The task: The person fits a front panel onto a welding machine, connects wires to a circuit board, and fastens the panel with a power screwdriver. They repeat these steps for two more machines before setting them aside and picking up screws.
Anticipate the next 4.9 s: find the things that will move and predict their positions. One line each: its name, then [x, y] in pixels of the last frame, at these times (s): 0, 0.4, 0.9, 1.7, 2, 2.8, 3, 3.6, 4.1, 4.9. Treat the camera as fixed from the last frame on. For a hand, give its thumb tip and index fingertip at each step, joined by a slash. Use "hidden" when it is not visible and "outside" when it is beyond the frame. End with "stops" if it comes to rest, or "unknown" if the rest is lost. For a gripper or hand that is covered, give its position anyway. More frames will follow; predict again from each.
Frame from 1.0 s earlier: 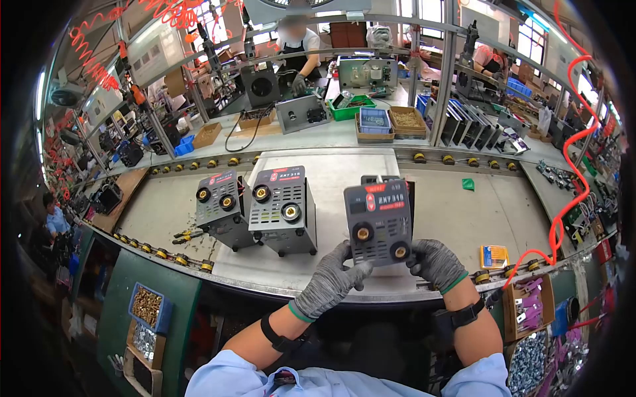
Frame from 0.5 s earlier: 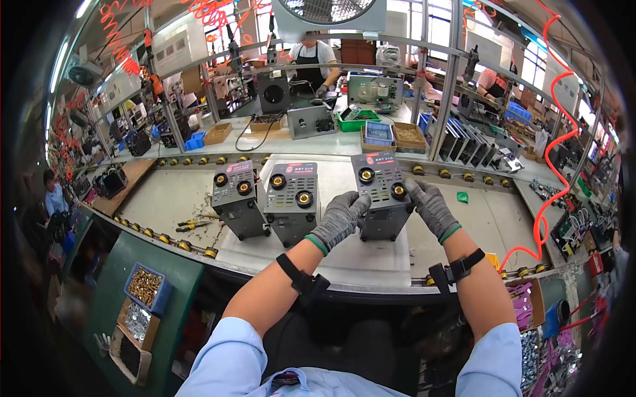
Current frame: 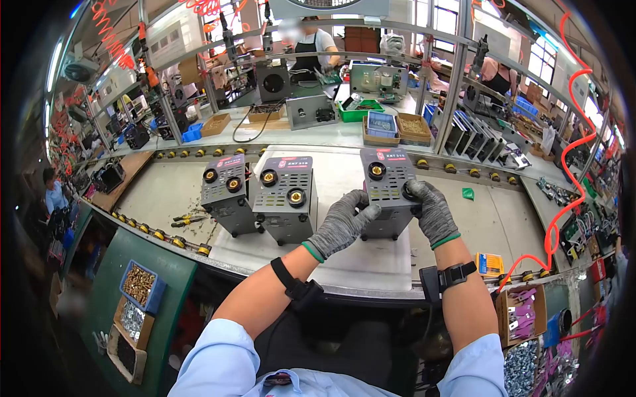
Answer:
gray welding machine with vented front panel: [389, 192] [384, 193] [383, 213] [389, 215] [392, 216] [389, 214] [390, 215] [391, 210] [392, 210] [378, 204]
left hand: [377, 211]/[369, 205] [397, 228]/[389, 215] [371, 277]/[372, 257] [391, 225]/[385, 215] [373, 221]/[368, 213] [364, 198]/[363, 183] [352, 204]/[349, 190] [371, 215]/[367, 202] [381, 202]/[381, 193] [369, 232]/[357, 222]
right hand: [413, 182]/[409, 190] [421, 185]/[414, 186] [424, 192]/[416, 191] [427, 189]/[414, 188] [429, 190]/[415, 190] [430, 193]/[418, 192] [432, 198]/[424, 194] [428, 192]/[421, 195] [430, 194]/[422, 195] [406, 197]/[402, 199]

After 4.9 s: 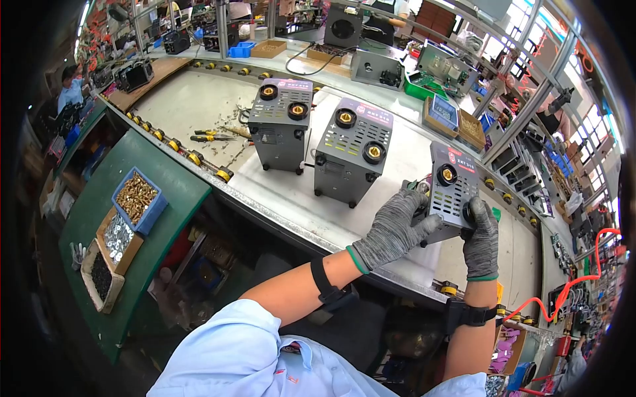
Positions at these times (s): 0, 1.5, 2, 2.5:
gray welding machine with vented front panel: [446, 194] [428, 207] stops
left hand: [439, 221]/[425, 205] [317, 246]/[309, 246] unknown
right hand: [480, 201]/[469, 199] [451, 301]/[461, 292] unknown

